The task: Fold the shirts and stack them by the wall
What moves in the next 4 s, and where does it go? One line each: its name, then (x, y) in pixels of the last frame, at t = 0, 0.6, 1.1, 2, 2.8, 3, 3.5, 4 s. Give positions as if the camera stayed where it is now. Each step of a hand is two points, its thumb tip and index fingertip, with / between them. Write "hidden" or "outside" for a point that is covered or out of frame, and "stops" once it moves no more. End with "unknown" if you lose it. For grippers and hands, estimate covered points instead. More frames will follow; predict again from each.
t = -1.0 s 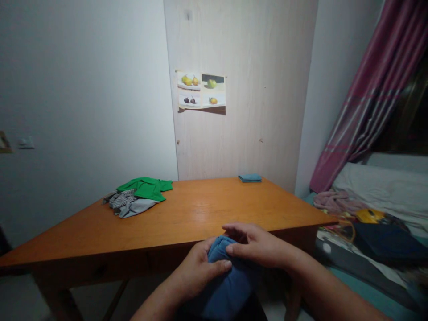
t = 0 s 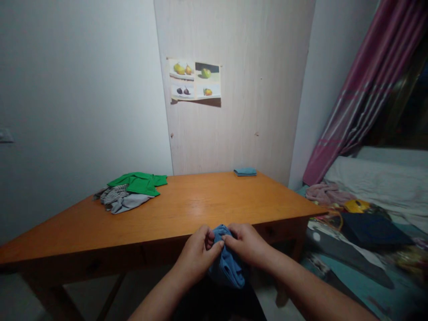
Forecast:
blue shirt: (226, 259) (227, 261) (227, 262) (225, 264) (223, 265) (230, 254) (235, 248) (237, 243)
left hand: (220, 243)/(215, 244) (217, 241)/(216, 247) (216, 240)/(215, 246) (221, 247)/(216, 231) (198, 218)/(210, 239) (192, 216)/(208, 228) (217, 246)/(219, 234) (215, 235)/(217, 227)
right hand: (226, 238)/(227, 244) (225, 242)/(227, 245) (225, 242)/(227, 244) (227, 244)/(229, 250) (239, 245)/(229, 233) (248, 237)/(237, 224) (251, 230)/(241, 219) (251, 225)/(242, 215)

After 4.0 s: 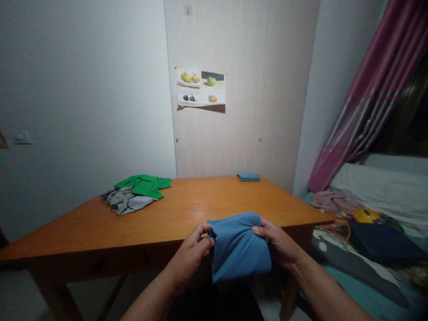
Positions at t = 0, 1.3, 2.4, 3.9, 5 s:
blue shirt: (239, 248) (235, 249) (216, 208) (217, 221) (214, 220)
left hand: (217, 239)/(220, 231) (220, 238)/(217, 229) (203, 218)/(206, 216) (201, 212)/(206, 209) (202, 210)/(207, 210)
right hand: (254, 231)/(245, 220) (253, 236)/(246, 226) (234, 217)/(224, 208) (212, 212)/(214, 205) (208, 220)/(207, 203)

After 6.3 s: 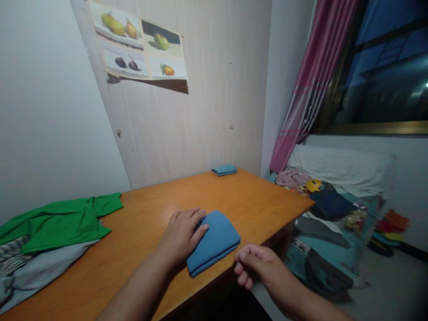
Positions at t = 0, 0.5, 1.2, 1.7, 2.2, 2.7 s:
blue shirt: (213, 241) (223, 254) (242, 241) (245, 172) (229, 159) (223, 162)
left hand: (206, 227)/(207, 214) (222, 245)/(220, 229) (208, 214)/(210, 214) (211, 204)/(205, 202) (212, 210)/(204, 204) (209, 216)/(204, 207)
right hand: (238, 252)/(237, 264) (241, 267)/(233, 277) (255, 240)/(249, 236) (250, 174)/(252, 172) (231, 161)/(232, 160) (225, 164)/(226, 163)

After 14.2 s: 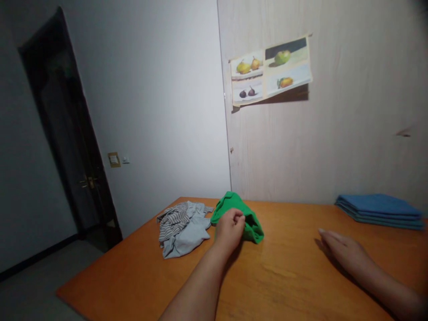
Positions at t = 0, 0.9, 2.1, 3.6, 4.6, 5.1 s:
green polo shirt: (239, 217) (280, 256) (282, 268) (303, 297) (305, 284) (303, 279)
left hand: (244, 219)/(243, 218) (270, 261)/(269, 252) (236, 210)/(235, 215) (290, 250)/(287, 245) (244, 230)/(242, 234) (224, 212)/(222, 211)
right hand: (319, 232)/(327, 248) (317, 230)/(326, 247) (305, 246)/(294, 234) (294, 257)/(297, 265) (340, 229)/(343, 237) (352, 228)/(357, 234)

